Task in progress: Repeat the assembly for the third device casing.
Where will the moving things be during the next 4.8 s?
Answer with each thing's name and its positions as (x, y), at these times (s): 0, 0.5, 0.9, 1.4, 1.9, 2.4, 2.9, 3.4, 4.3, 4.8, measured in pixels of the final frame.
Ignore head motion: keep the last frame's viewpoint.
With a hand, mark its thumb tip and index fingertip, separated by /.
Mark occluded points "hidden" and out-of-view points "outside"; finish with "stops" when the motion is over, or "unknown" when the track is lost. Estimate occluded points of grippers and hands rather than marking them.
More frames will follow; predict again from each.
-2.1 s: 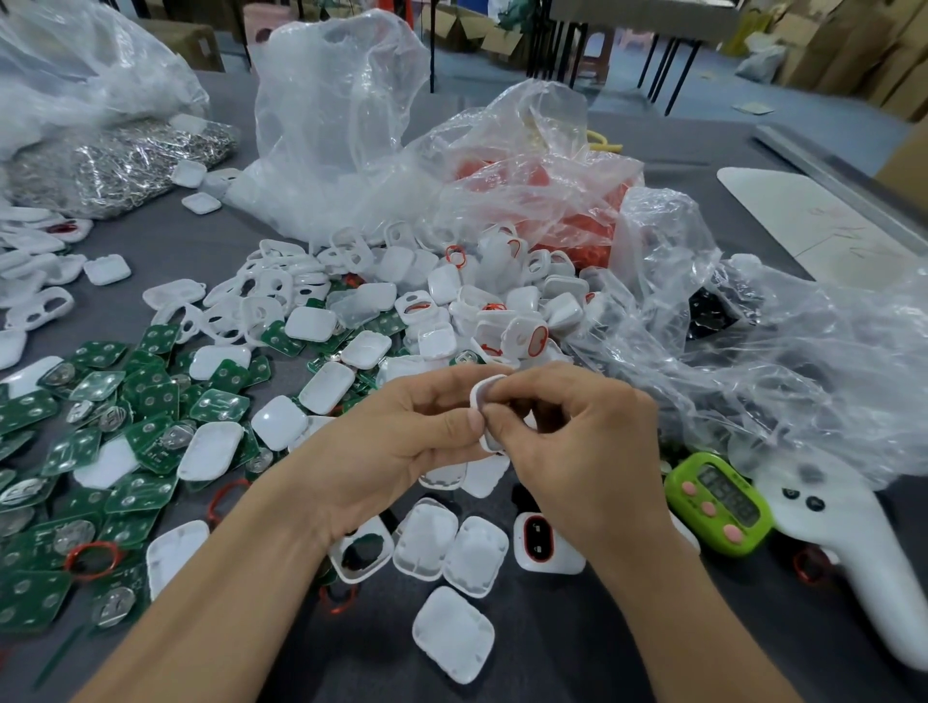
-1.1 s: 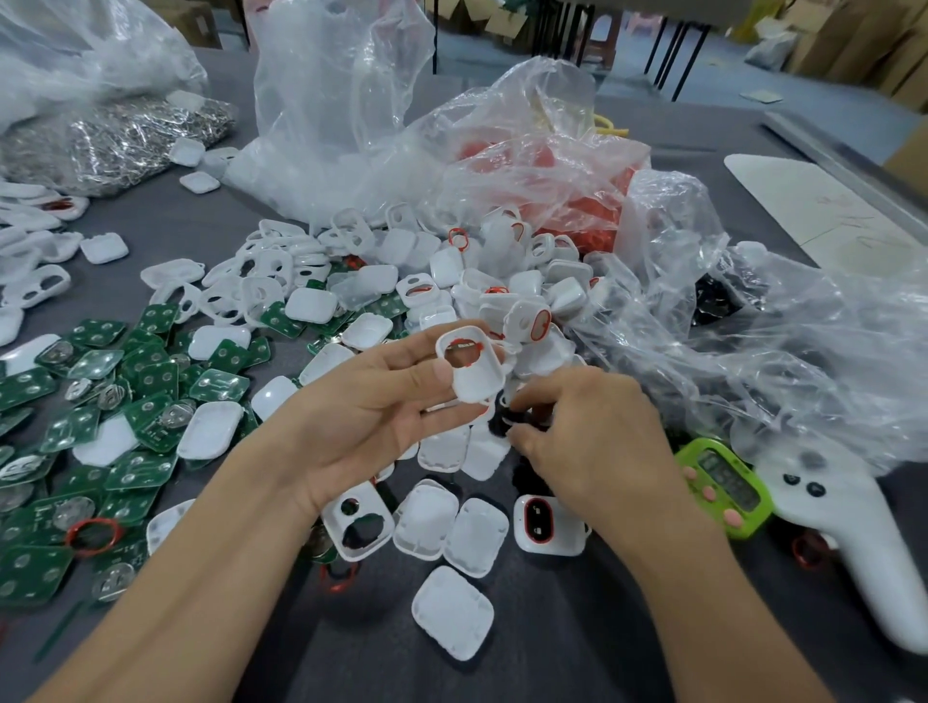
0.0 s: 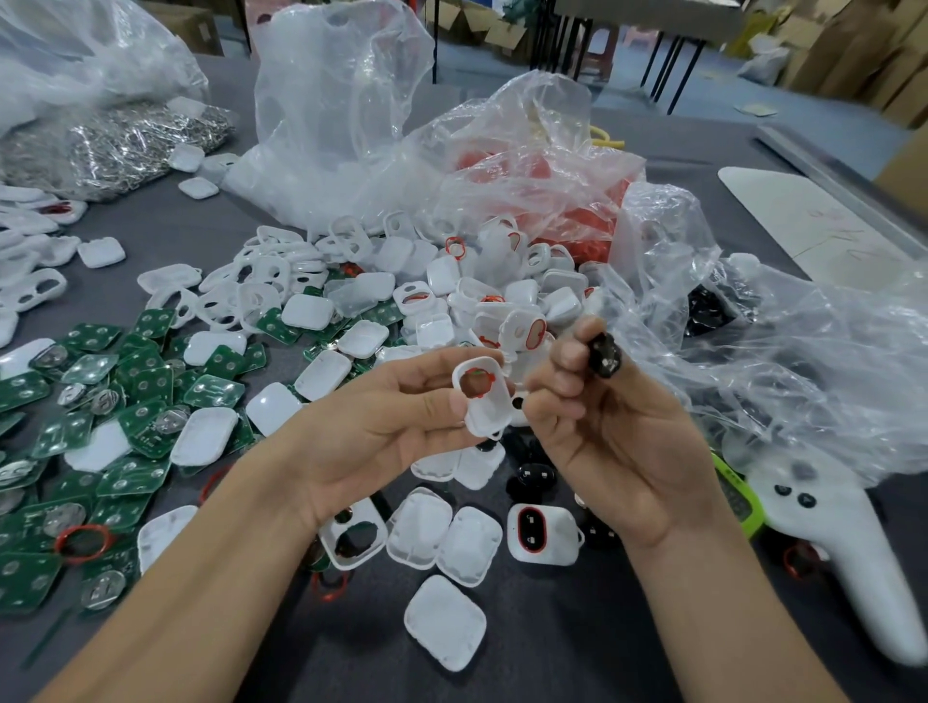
white front casing with red-rimmed window: (483, 396) (484, 396) (487, 395) (485, 406) (479, 404) (481, 407) (489, 407) (477, 416) (470, 404) (449, 401)
black oval lens insert: (603, 355) (577, 368) (527, 371) (482, 401) (474, 397) (472, 398) hidden hidden hidden (433, 403)
left hand: (473, 405)/(502, 365) (465, 403)/(502, 364) (477, 412)/(500, 365) (483, 450)/(496, 379) (473, 446)/(493, 377) (489, 445)/(506, 373) (482, 415)/(504, 367) (475, 424)/(483, 389) (475, 382)/(488, 374) (445, 381)/(457, 355)
right hand: (571, 338)/(561, 326) (541, 355)/(538, 344) (536, 362)/(525, 365) (497, 371)/(489, 370) (471, 375)/(485, 367) (471, 378)/(489, 380) (485, 376)/(481, 376) (490, 400)/(463, 406) (485, 398)/(481, 398) (500, 378)/(504, 396)

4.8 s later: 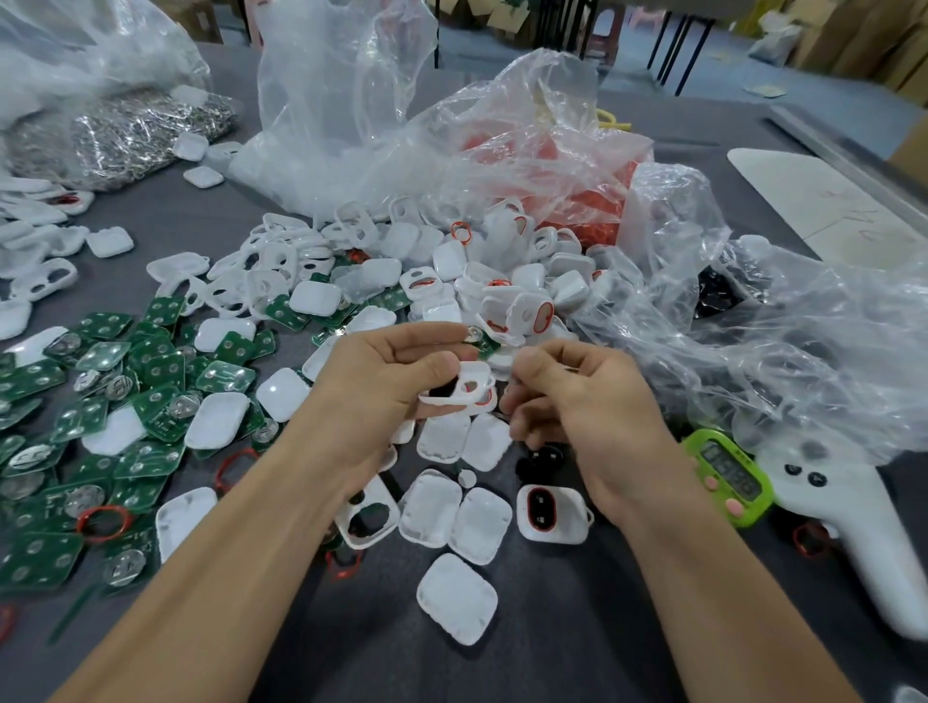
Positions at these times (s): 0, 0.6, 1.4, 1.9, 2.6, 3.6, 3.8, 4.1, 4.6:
white front casing with red-rimmed window: (458, 384) (445, 381) (502, 355) (501, 369) (508, 379) (504, 356) (501, 352) (487, 346) (496, 354)
black oval lens insert: (442, 386) (431, 384) (501, 339) (499, 351) (508, 364) (503, 343) (498, 338) (483, 331) (491, 340)
small round white button: (467, 477) hidden hidden hidden (504, 395) (504, 374) (504, 369) (489, 363) hidden
translucent silicone button pad: hidden hidden hidden hidden hidden hidden (559, 393) (558, 389) (538, 376)
left hand: (454, 364)/(466, 338) (430, 372)/(446, 325) (493, 355)/(512, 327) (484, 357)/(521, 340) (500, 366)/(529, 352) (498, 352)/(531, 338) (485, 346)/(524, 333) (469, 341)/(510, 329) (477, 351)/(511, 334)
right hand: (509, 360)/(513, 377) (482, 420)/(478, 427) (508, 355)/(520, 355) (510, 362)/(507, 357) (504, 383)/(506, 377) (504, 354)/(512, 359) (579, 334)/(584, 341) (547, 401)/(557, 372) (548, 358)/(553, 357)

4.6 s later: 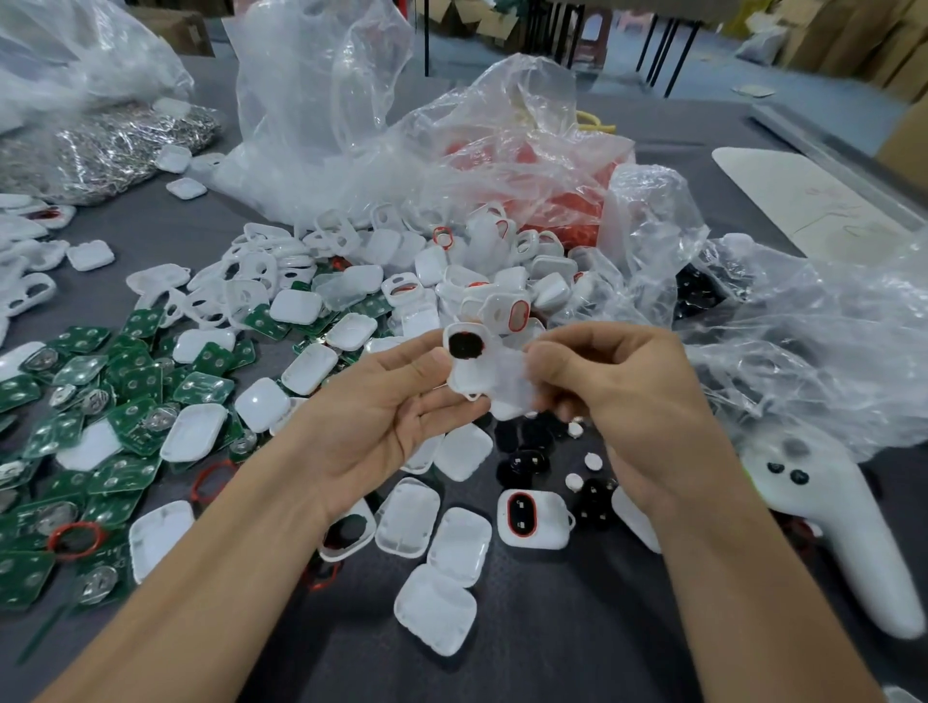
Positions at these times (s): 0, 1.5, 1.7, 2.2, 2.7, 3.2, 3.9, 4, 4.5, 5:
white front casing with red-rimmed window: (471, 358) (469, 357) (385, 311) (262, 271) (430, 355) (445, 361) (448, 376) (450, 378) (455, 386) (458, 393)
translucent silicone button pad: (510, 380) (462, 349) (372, 303) (240, 260) (416, 345) (438, 352) (445, 367) (446, 369) hidden hidden
green circuit board with coin battery: hidden hidden hidden hidden (498, 353) (519, 348) (505, 352) (487, 359) (457, 384) (459, 391)
left hand: (451, 356)/(487, 338) (461, 360)/(495, 323) (372, 309)/(399, 262) (249, 272)/(266, 225) (426, 367)/(443, 315) (435, 371)/(462, 322) (441, 359)/(484, 337) (441, 361)/(486, 337) (449, 369)/(488, 344) (453, 377)/(490, 355)
right hand: (524, 361)/(527, 360) (527, 308)/(493, 331) (466, 320)/(456, 325) (373, 295)/(356, 297) (496, 357)/(479, 350) (519, 355)/(508, 321) (511, 340)/(513, 328) (498, 348)/(502, 337) (465, 364)/(465, 357) (467, 367)/(467, 360)

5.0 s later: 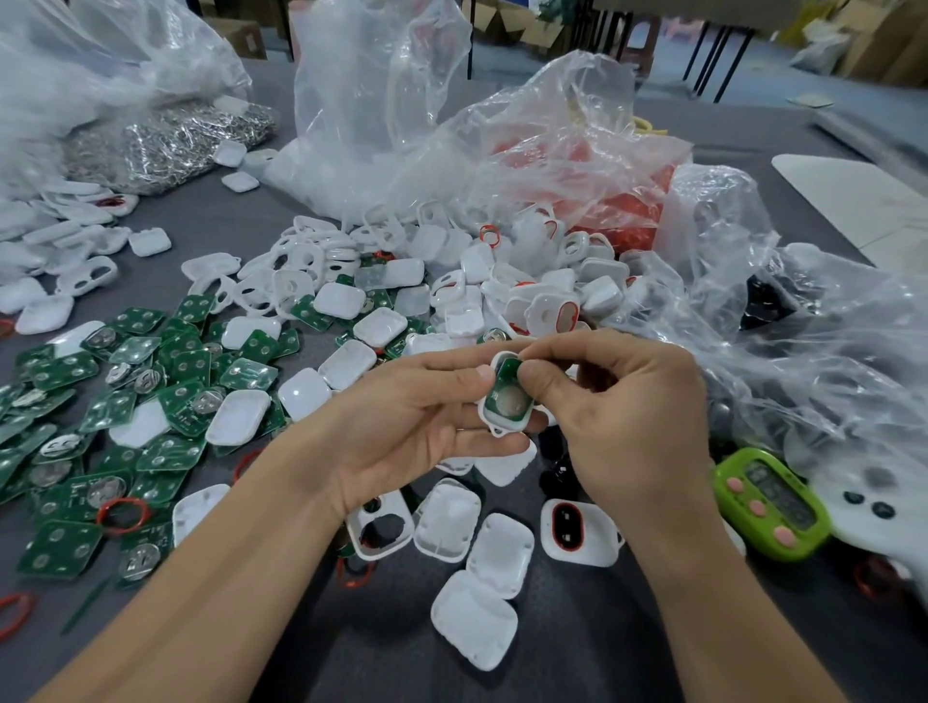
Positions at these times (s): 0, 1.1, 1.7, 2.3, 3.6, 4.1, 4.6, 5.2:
white front casing with red-rimmed window: (506, 393) (506, 399) (510, 397) (505, 391) (499, 387) (483, 379) (466, 368) (476, 376)
green circuit board with coin battery: (508, 390) (510, 397) (512, 396) (507, 388) (501, 382) (485, 374) (468, 365) (478, 371)
white back cover: hidden hidden hidden hidden hidden (612, 386) (606, 382) (555, 363)
left hand: (503, 375)/(540, 355) (503, 378)/(542, 362) (502, 384)/(544, 368) (505, 406)/(538, 362) (497, 383)/(531, 362) (479, 373)/(507, 353) (461, 364)/(490, 351) (471, 371)/(501, 351)
right hand: (517, 366)/(519, 358) (529, 369)/(524, 373) (518, 364)/(525, 359) (528, 365)/(526, 355) (496, 394)/(527, 361) (622, 449)/(601, 445) (616, 381)/(601, 362) (542, 367)/(551, 351)

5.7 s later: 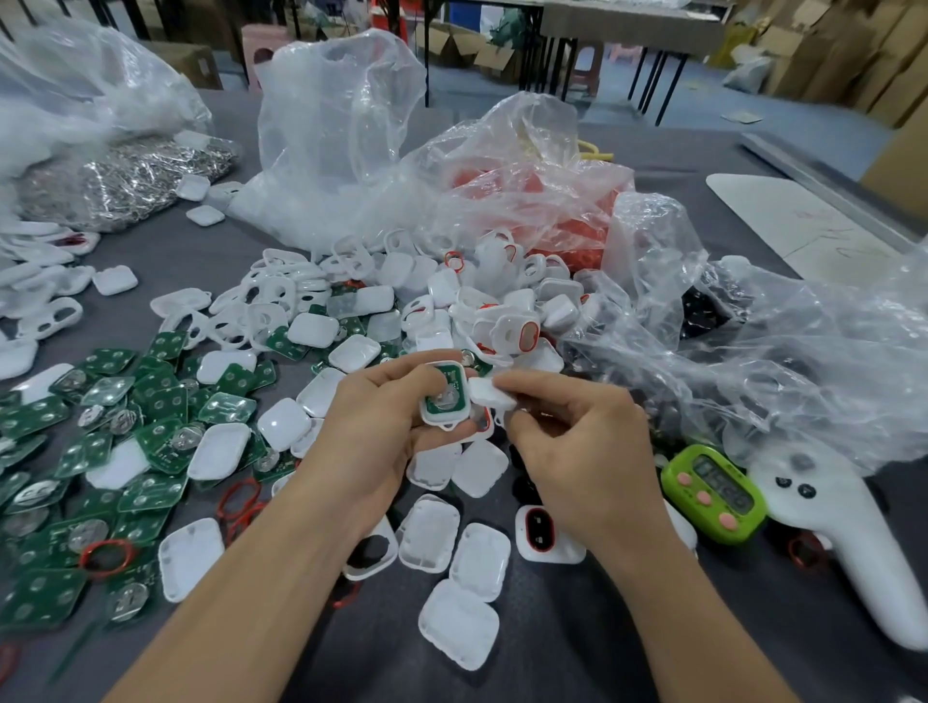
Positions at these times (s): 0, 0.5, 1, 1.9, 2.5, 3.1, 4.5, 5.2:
white front casing with red-rimmed window: (444, 393) (453, 396) (463, 396) (477, 399) (489, 403) (496, 398) (504, 406) (512, 418)
left hand: (440, 390)/(465, 370) (452, 390)/(477, 367) (448, 374)/(484, 361) (464, 392)/(496, 368) (483, 385)/(505, 360) (491, 403)/(509, 381) (493, 391)/(513, 362) (503, 400)/(517, 370)
right hand: (506, 409)/(492, 377) (477, 413)/(488, 398) (474, 419)/(477, 375) (496, 387)/(490, 370) (490, 390)/(486, 381) (507, 391)/(489, 374) (508, 385)/(476, 391) (515, 413)/(484, 403)

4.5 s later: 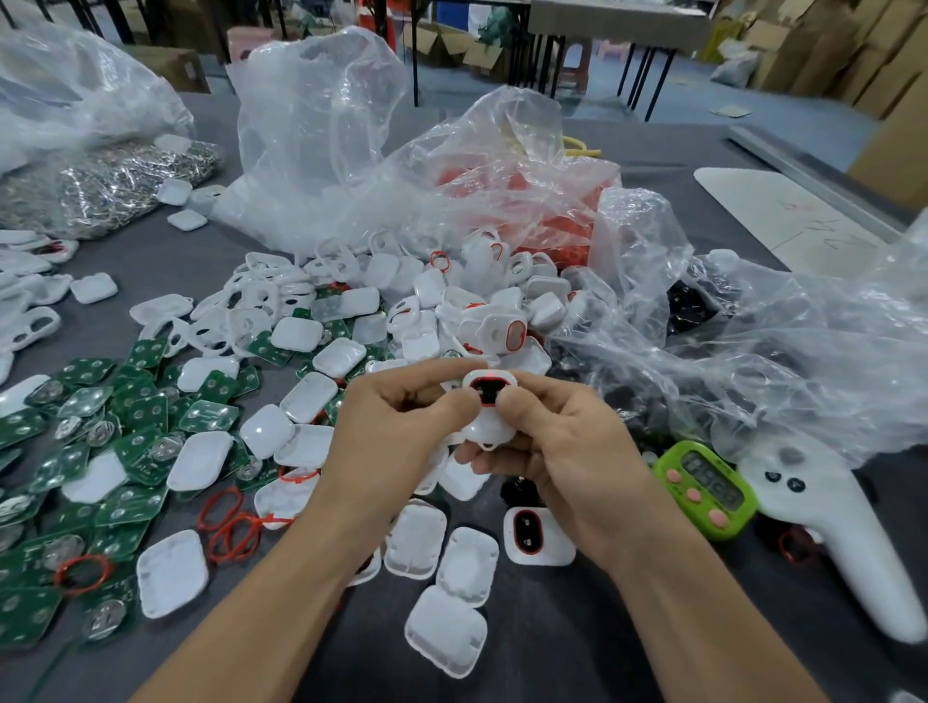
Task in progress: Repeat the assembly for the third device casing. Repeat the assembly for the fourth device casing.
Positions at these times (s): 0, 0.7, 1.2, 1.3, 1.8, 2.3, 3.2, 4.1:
white front casing with red-rimmed window: (490, 407) (499, 419) (483, 417) (481, 412) (498, 401) (521, 429) (513, 491) (513, 491)
black oval lens insert: (489, 388) (499, 403) (486, 402) (487, 398) (498, 389) (522, 415) (498, 484) (498, 484)
left hand: (476, 393)/(497, 363) (487, 401)/(501, 370) (482, 400)/(499, 370) (485, 404)/(502, 365) (479, 425)/(507, 365) (516, 430)/(534, 374) (393, 385)/(397, 339) (313, 348)/(335, 327)
right hand: (493, 386)/(459, 392) (501, 414)/(468, 405) (483, 436)/(452, 396) (482, 438)/(448, 396) (502, 445)/(465, 403) (508, 463)/(499, 414) (504, 378)/(468, 328) (239, 309)/(252, 251)

